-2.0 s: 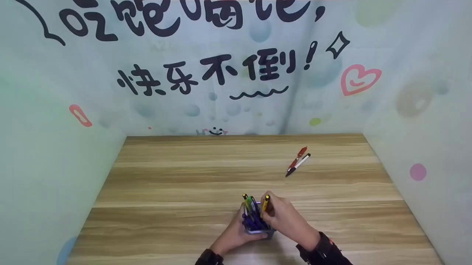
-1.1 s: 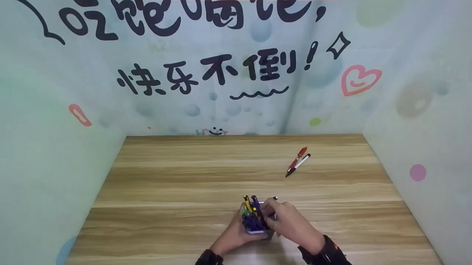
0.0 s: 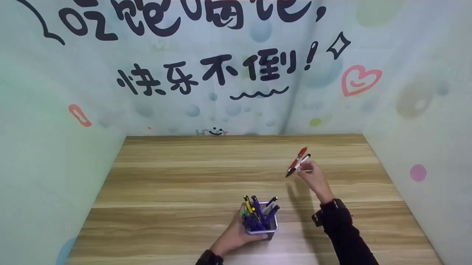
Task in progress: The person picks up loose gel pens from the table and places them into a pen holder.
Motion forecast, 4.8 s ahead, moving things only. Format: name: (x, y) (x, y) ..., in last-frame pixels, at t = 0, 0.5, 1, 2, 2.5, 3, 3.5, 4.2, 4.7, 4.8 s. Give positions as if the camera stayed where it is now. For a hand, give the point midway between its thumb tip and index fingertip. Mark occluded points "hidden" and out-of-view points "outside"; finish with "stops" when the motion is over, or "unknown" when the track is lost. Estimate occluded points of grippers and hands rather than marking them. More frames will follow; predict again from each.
white and black gel pen: (298, 166) (298, 166) (298, 165) (302, 172) (305, 173) (303, 169) (301, 176) (266, 209) (258, 210) (258, 211)
right hand: (298, 163) (298, 164) (294, 160) (297, 169) (301, 169) (302, 161) (298, 170) (262, 204) (257, 207) (257, 207)

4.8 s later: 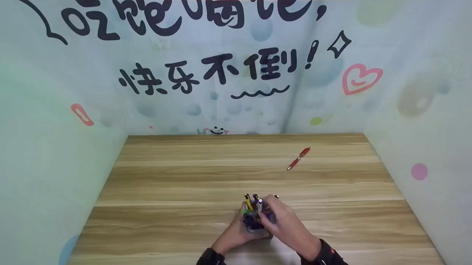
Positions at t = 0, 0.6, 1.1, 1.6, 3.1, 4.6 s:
white and black gel pen: (259, 209) (258, 216) (257, 219) stops
right hand: (258, 205) (259, 212) (259, 215) (260, 207) (289, 162) (300, 164)

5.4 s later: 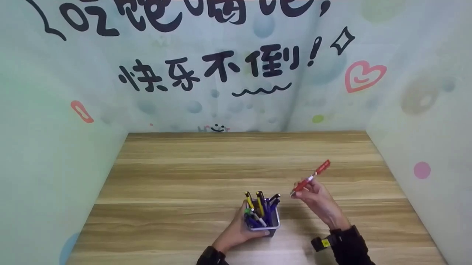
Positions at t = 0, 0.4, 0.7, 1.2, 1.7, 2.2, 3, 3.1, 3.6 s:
red gel pen: (310, 178) (300, 196) (285, 202) (267, 203) (260, 206) (258, 207) (257, 206) (257, 206) hidden
right hand: (297, 183) (281, 203) (272, 202) (262, 196) (255, 196) (253, 197) (273, 208) (272, 210) unknown

